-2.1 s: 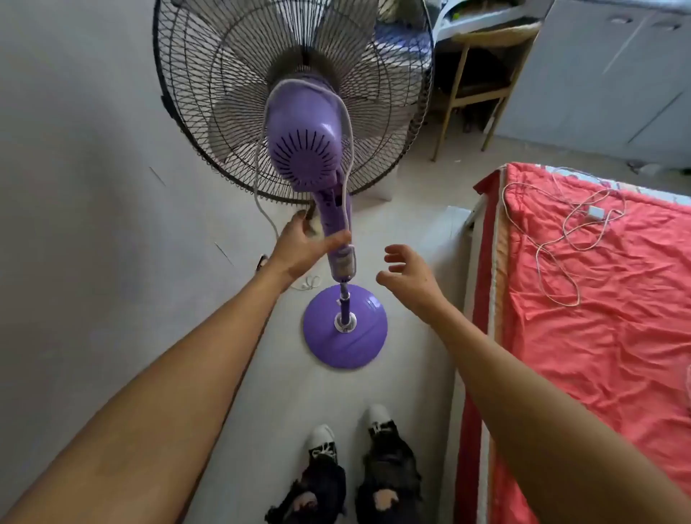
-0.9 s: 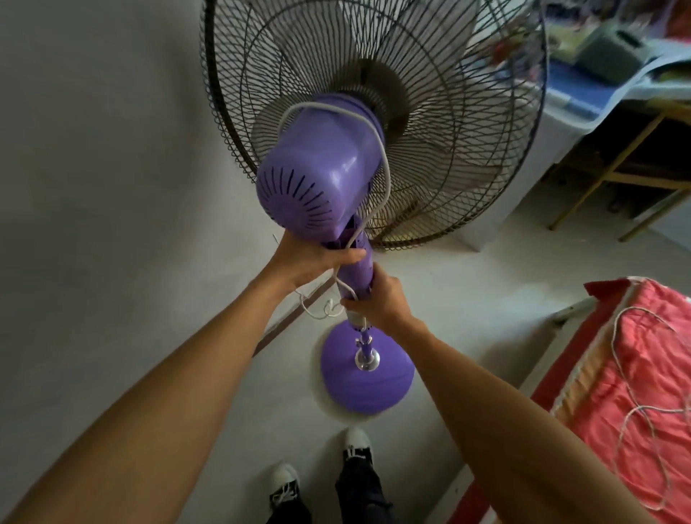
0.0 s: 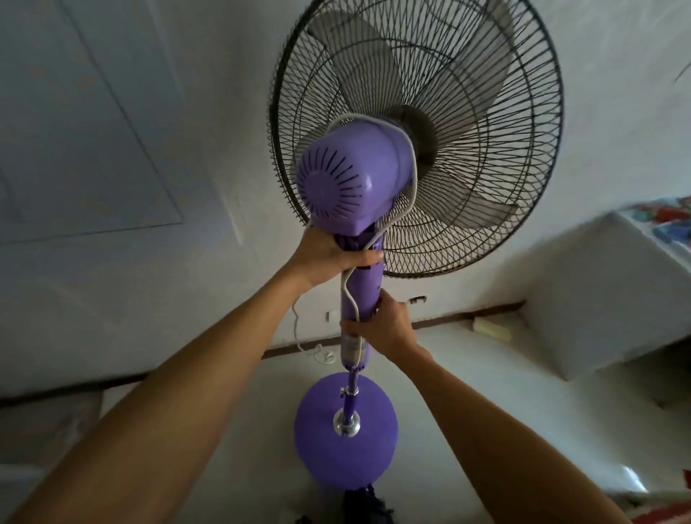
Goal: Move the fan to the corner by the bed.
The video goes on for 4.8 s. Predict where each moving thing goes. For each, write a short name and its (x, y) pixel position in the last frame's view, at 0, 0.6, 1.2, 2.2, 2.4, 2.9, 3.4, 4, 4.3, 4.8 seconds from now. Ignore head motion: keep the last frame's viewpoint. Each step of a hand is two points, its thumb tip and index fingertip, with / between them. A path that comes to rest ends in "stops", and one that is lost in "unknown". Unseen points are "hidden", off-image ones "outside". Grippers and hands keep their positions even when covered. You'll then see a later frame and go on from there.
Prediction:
purple pedestal fan: (362, 216) (127, 247) outside hidden hidden hidden hidden hidden hidden hidden
white fan power cord: (413, 178) (167, 173) outside hidden hidden hidden hidden hidden hidden hidden
left hand: (381, 254)/(369, 223) (176, 277)/(149, 251) outside unknown
right hand: (343, 325)/(366, 305) (190, 373)/(205, 336) outside unknown

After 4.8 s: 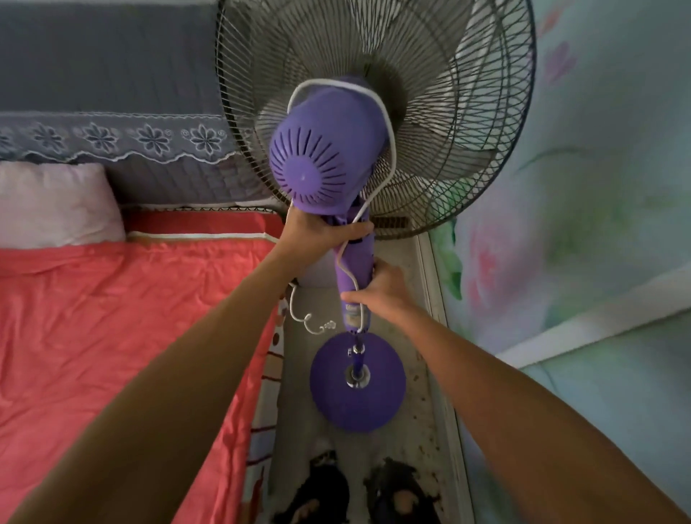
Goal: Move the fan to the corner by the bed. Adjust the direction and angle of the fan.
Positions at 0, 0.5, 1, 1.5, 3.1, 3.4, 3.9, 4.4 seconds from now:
purple pedestal fan: (343, 197) (347, 178) (337, 162) (358, 173) (343, 165) (351, 167) (354, 169) (333, 191)
white fan power cord: (393, 157) (382, 146) (369, 134) (391, 136) (309, 207) (317, 203) (326, 193) (311, 221)
left hand: (363, 228)/(347, 205) (365, 192)/(351, 178) (346, 190)/(345, 177) (329, 137)/(326, 142) (336, 125)/(333, 116) (335, 124)/(335, 111) (279, 93)/(209, 36) (245, 124)/(176, 84)
right hand: (339, 298)/(358, 275) (350, 249)/(362, 236) (339, 218)/(351, 201) (344, 223)/(360, 210) (327, 200)/(345, 184) (347, 210)/(354, 190) (362, 210)/(372, 206) (358, 224)/(362, 200)

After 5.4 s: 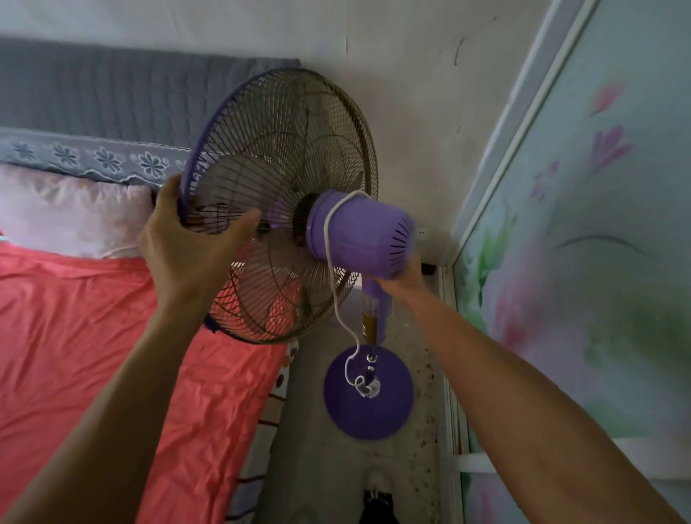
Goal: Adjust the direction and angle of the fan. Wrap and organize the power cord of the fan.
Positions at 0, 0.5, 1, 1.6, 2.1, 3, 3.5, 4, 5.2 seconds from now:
purple pedestal fan: (351, 254) (353, 249) (345, 248) (345, 242) (344, 245) (345, 244) (338, 246) (341, 251) (341, 251)
white fan power cord: (331, 281) (334, 260) (319, 259) (315, 259) (323, 259) (326, 269) (327, 265) (334, 270) (376, 331)
left hand: (256, 208)/(197, 182) (277, 186)/(212, 155) (251, 190)/(187, 158) (243, 193)/(187, 148) (259, 218)/(187, 174) (235, 201)/(186, 167) (212, 161)/(176, 128) (291, 170)/(295, 151) (353, 312)/(360, 328)
right hand: (373, 269)/(378, 257) (373, 260)/(379, 245) (352, 271)/(358, 251) (342, 232)/(373, 190) (353, 230)/(370, 186) (355, 229)/(386, 184) (340, 209)/(325, 188) (377, 197)/(373, 198) (422, 363)/(421, 368)

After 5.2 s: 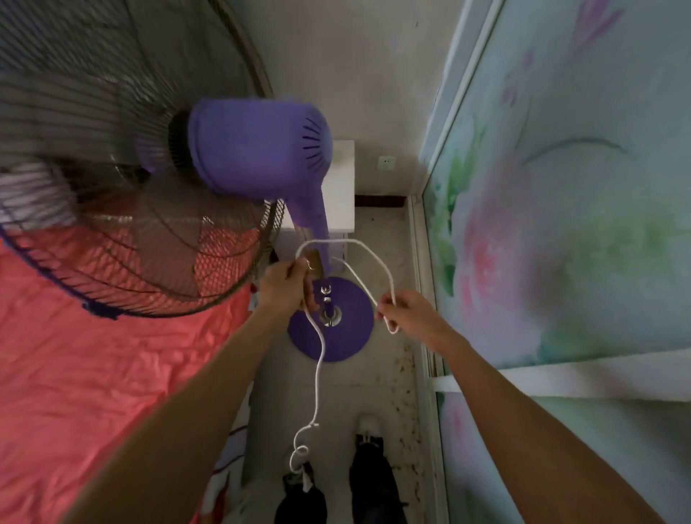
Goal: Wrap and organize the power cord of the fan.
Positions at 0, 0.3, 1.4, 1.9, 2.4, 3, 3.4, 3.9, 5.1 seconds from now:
white fan power cord: (329, 281) (342, 298) (361, 305) (349, 308) (349, 321) (326, 321) (317, 311) (317, 319) (348, 303)
left hand: (300, 263)/(309, 281) (303, 276)/(309, 286) (369, 270)/(356, 276) (359, 274)/(346, 281) (350, 285)/(354, 289) (325, 305)/(330, 308) (322, 302)/(324, 305) (312, 303)/(315, 307) (354, 313)/(355, 311)
right hand: (383, 310)/(382, 314) (367, 307)/(374, 324) (347, 312)/(359, 340) (344, 332)/(360, 350) (362, 331)/(361, 356) (393, 362)/(399, 367) (395, 349)/(383, 334) (372, 365)/(379, 366) (357, 282)/(355, 288)

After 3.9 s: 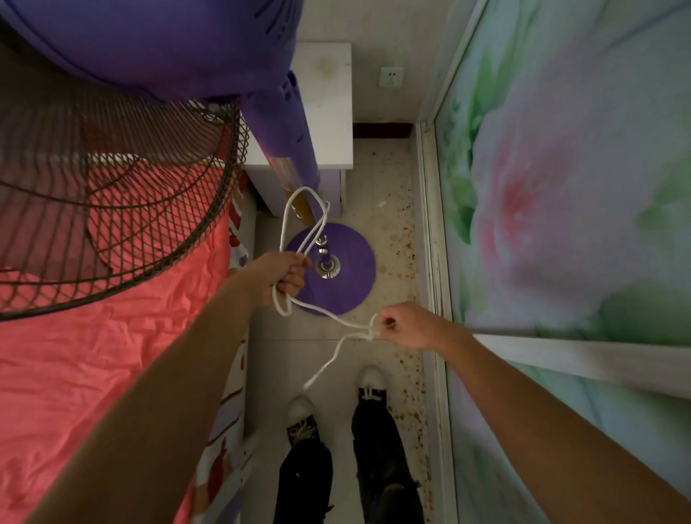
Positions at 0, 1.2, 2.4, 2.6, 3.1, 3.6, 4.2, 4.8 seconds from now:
white fan power cord: (308, 281) (345, 262) (353, 266) (361, 272) (365, 272) (375, 274) (388, 270) (388, 231)
left hand: (300, 260)/(304, 266) (355, 274)/(356, 270) (356, 251)/(372, 268) (367, 256)/(386, 269) (344, 279)/(349, 296) (359, 273)/(361, 233) (375, 264)/(370, 261) (367, 229)/(368, 243)
right hand: (378, 334)/(386, 336) (358, 234)/(355, 242) (340, 299)/(361, 270) (350, 302)/(363, 269) (366, 285)/(362, 273) (375, 307)/(380, 296) (406, 245)/(396, 268) (415, 288)/(404, 274)

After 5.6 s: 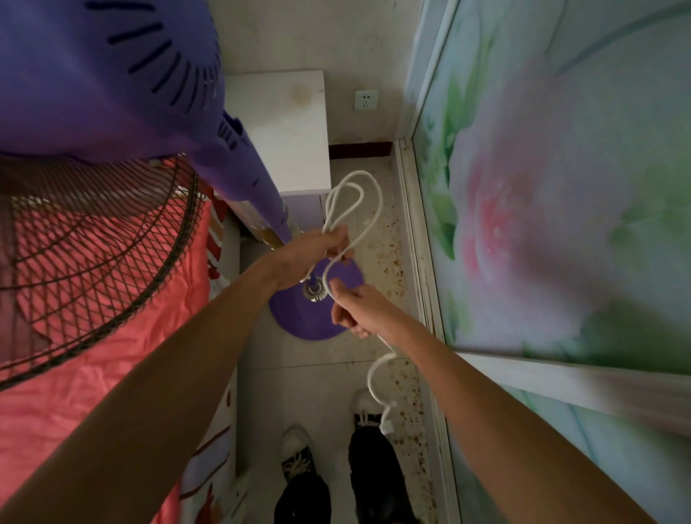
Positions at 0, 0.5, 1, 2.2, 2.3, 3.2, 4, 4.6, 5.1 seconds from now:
white fan power cord: (343, 243) (342, 279) (338, 295) (338, 282) (340, 282) (340, 284) (334, 293) (336, 290) (338, 283)
left hand: (343, 227)/(346, 254) (330, 293)/(342, 247) (320, 301)/(340, 289) (322, 289)/(324, 288) (323, 290)/(326, 286) (314, 287)/(318, 279) (308, 296)/(315, 287) (323, 294)/(333, 288) (322, 284)/(326, 282)
right hand: (329, 283)/(336, 321) (374, 303)/(380, 307) (353, 265)/(356, 265) (371, 293)/(389, 306) (360, 301)/(374, 311) (351, 328)/(347, 325) (350, 327)/(348, 327) (368, 275)/(370, 289) (343, 291)/(338, 297)

